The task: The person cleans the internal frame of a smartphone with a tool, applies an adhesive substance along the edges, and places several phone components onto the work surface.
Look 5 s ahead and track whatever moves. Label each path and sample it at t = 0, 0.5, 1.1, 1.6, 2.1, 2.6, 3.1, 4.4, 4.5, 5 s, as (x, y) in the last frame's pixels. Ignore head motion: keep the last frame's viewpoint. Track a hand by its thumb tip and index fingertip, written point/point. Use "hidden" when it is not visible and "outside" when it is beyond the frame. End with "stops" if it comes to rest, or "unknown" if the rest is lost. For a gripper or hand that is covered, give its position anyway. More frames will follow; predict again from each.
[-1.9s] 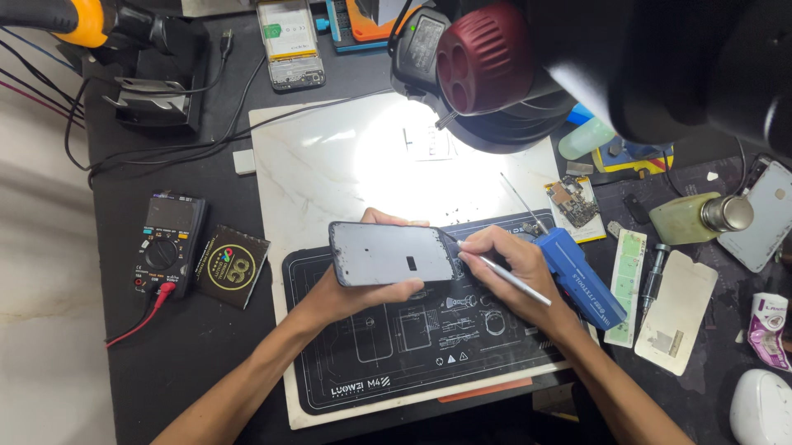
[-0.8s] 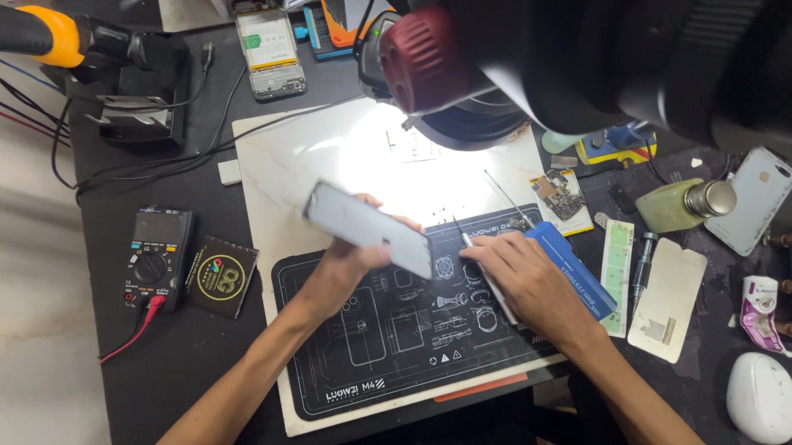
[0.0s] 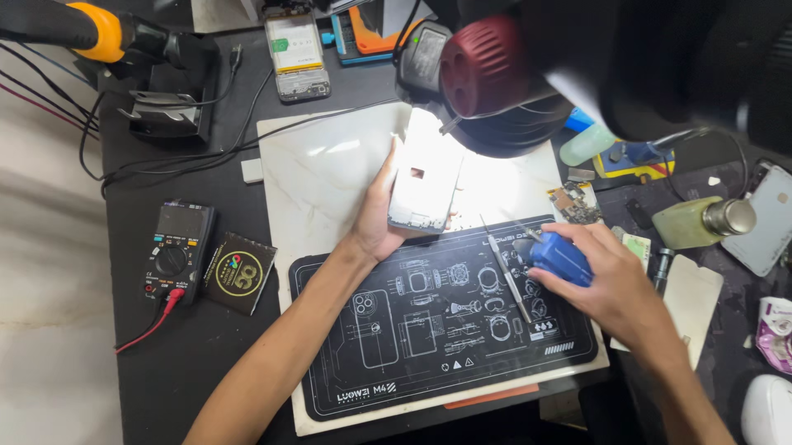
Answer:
silver smartphone frame: (427, 171) (450, 187) (452, 192) (459, 197) (440, 186) (426, 175) (421, 170) (453, 200) (452, 199) (447, 191)
blue electric glue remover tool: (563, 260) (556, 281) (553, 259) (549, 255) (545, 277) (536, 289) (523, 292) (554, 255) stops
left hand: (393, 142)/(448, 156) (423, 162)/(468, 176) (423, 164)/(468, 187) (432, 180)/(467, 193) (408, 164)/(454, 167) (391, 163)/(438, 162) (385, 164)/(423, 158) (424, 174)/(464, 189) (424, 172)/(465, 189) (420, 165)/(463, 185)
right hand: (534, 277)/(547, 227) (531, 305)/(519, 240) (536, 286)/(524, 225) (543, 288)/(524, 230) (527, 304)/(515, 245) (516, 313)/(510, 259) (501, 317)/(500, 267) (543, 290)/(528, 228) stops

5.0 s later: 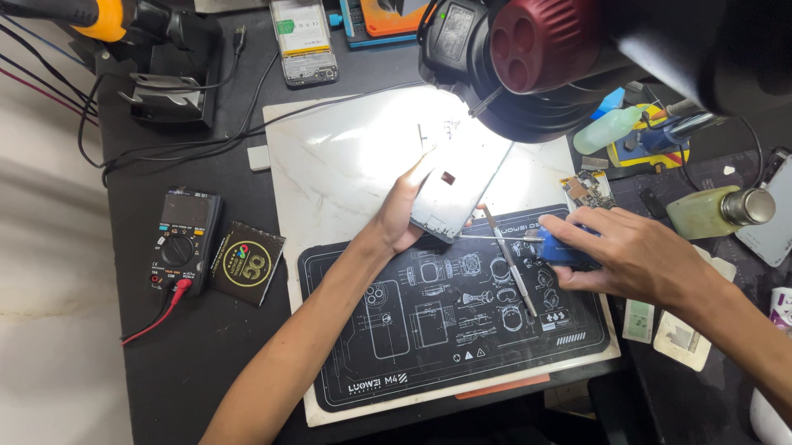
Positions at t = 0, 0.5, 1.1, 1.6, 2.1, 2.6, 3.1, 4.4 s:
silver smartphone frame: (462, 177) (452, 165) (453, 164) (461, 177) (459, 177) (443, 159) (424, 153) (396, 155)
blue electric glue remover tool: (567, 247) (566, 245) (570, 244) (574, 236) (574, 239) (562, 263) (535, 281) (533, 264)
left hand: (435, 149)/(478, 171) (421, 143)/(466, 151) (423, 145)/(466, 151) (439, 158)/(469, 178) (441, 167)/(468, 181) (406, 151)/(447, 152) (388, 150)/(427, 144) (375, 181)/(392, 155)
right hand: (552, 281)/(541, 220) (553, 272)/(546, 217) (554, 271)/(553, 218) (560, 265)/(561, 210) (560, 270)/(555, 212) (544, 290)/(544, 229) (516, 300)/(526, 248) (511, 280)/(527, 232)

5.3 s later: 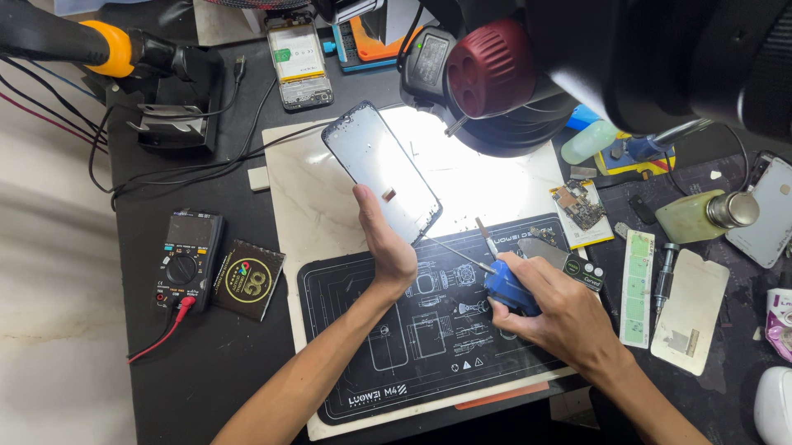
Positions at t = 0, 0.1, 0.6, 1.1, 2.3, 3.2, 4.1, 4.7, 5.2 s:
silver smartphone frame: (382, 173) (383, 172) (409, 174) (425, 178) (428, 187) (426, 174) (437, 180) (426, 173) (410, 169)
blue electric glue remover tool: (512, 289) (510, 290) (550, 268) (539, 278) (525, 289) (550, 265) (530, 271) (543, 265) (538, 266)
left hand: (362, 200)/(384, 169) (362, 197)/(395, 172) (391, 179)/(418, 169) (415, 175)/(438, 166) (417, 185)/(438, 173) (384, 160)/(452, 168) (394, 160)/(459, 165) (383, 154)/(441, 152) (362, 156)/(410, 139)
right hand: (494, 307)/(503, 255) (494, 308)/(501, 256) (526, 282)/(550, 236) (515, 288)/(533, 247) (502, 298)/(522, 255) (532, 288)/(536, 232) (517, 293)/(515, 242) (527, 289)/(533, 234) (518, 289)/(524, 236)

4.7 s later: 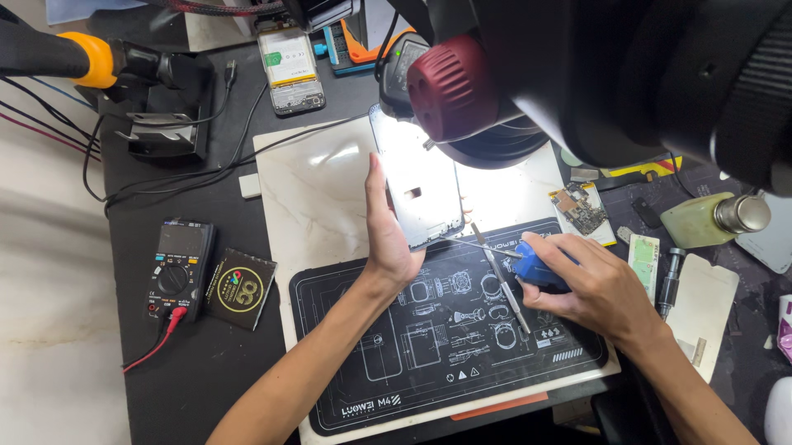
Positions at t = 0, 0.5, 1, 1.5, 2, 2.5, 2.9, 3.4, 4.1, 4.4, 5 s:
silver smartphone frame: (417, 176) (401, 171) (401, 166) (399, 167) (398, 168) (389, 159) (395, 159) (396, 160) (379, 167) (375, 175) (446, 209)
blue electric glue remover tool: (541, 267) (536, 267) (537, 261) (535, 265) (530, 270) (532, 266) (551, 263) (546, 262) (525, 279) (511, 296) (541, 280)
left hand: (372, 158)/(433, 154) (351, 159)/(401, 140) (353, 163)/(406, 143) (348, 166)/(401, 143) (349, 168)/(398, 143) (340, 169)/(390, 143) (430, 190)/(436, 169) (435, 191)/(434, 170) (411, 182)/(426, 175) (409, 191)/(429, 193) (498, 271)/(492, 240)
right hand: (525, 291)/(531, 236) (516, 292)/(521, 238) (517, 284)/(528, 229) (515, 287)/(524, 234) (511, 292)/(518, 237) (514, 287)/(522, 235) (528, 282)/(538, 230) (525, 282)/(534, 230) (501, 297)/(515, 247) (493, 314)/(498, 276) (561, 239)/(505, 234)

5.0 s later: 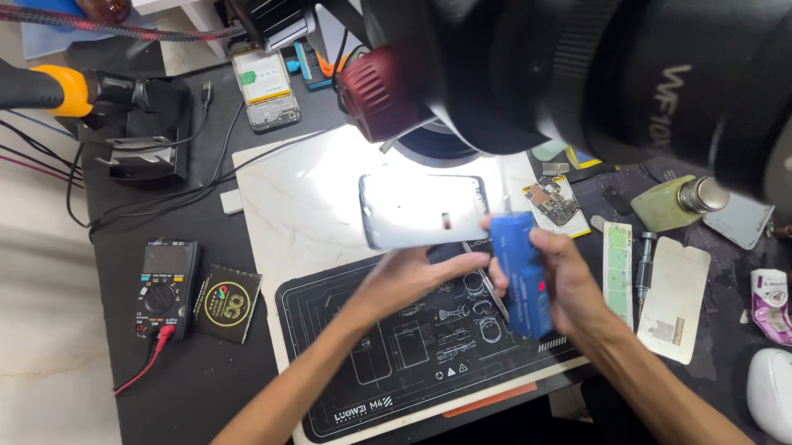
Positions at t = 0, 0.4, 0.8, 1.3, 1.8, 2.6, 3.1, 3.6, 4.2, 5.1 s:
silver smartphone frame: (424, 210) (428, 219) (420, 280) (410, 244) (392, 241) (376, 245) (372, 239) (370, 236) (385, 237) (393, 210)
blue electric glue remover tool: (521, 274) (534, 277) (535, 288) (544, 245) (556, 240) (544, 251) (539, 250) (536, 251) (526, 264) (543, 245)
left hand: (477, 267)/(472, 238) (380, 202)/(453, 239) (408, 216)/(465, 251) (395, 205)/(442, 228) (382, 197)/(428, 224) (387, 196)/(419, 238) (379, 193)/(408, 234) (374, 189)/(415, 227) (382, 191)/(425, 223) (385, 198)/(404, 193)
right hand: (535, 232)/(486, 232) (537, 255)/(490, 246) (531, 302)/(488, 274) (520, 265)/(524, 217) (536, 262)/(540, 208) (527, 274)/(522, 225) (525, 276)/(518, 226) (522, 277)/(517, 227) (508, 287)/(505, 235) (494, 273)/(517, 239)

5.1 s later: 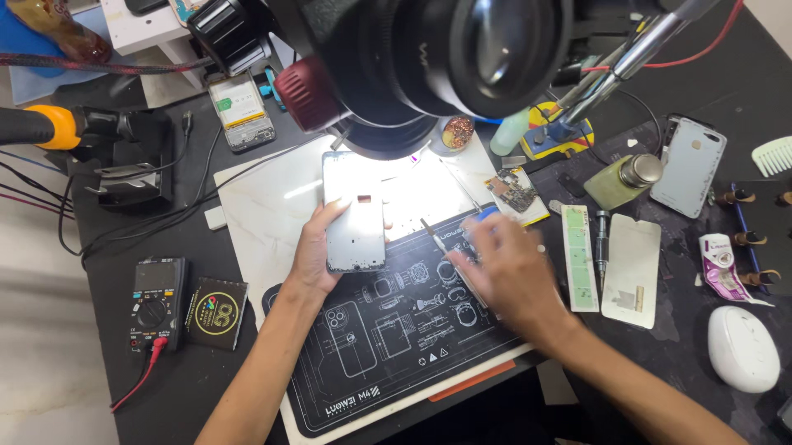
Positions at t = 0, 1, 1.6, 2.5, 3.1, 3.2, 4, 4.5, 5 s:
silver smartphone frame: (354, 213) (422, 216) (692, 310) (705, 322) (703, 319) (708, 320) (732, 331) outside outside
blue electric glue remover tool: (493, 230) (554, 223) stops
left hand: (344, 201)/(364, 196) (433, 212)/(442, 198) (718, 319)/(710, 303) (734, 330)/(726, 324) (732, 324)/(722, 317) (736, 325)/(729, 320) (763, 336)/(750, 328) outside outside
right hand: (451, 260)/(468, 227) (575, 322)/(558, 282) outside outside outside outside outside outside outside

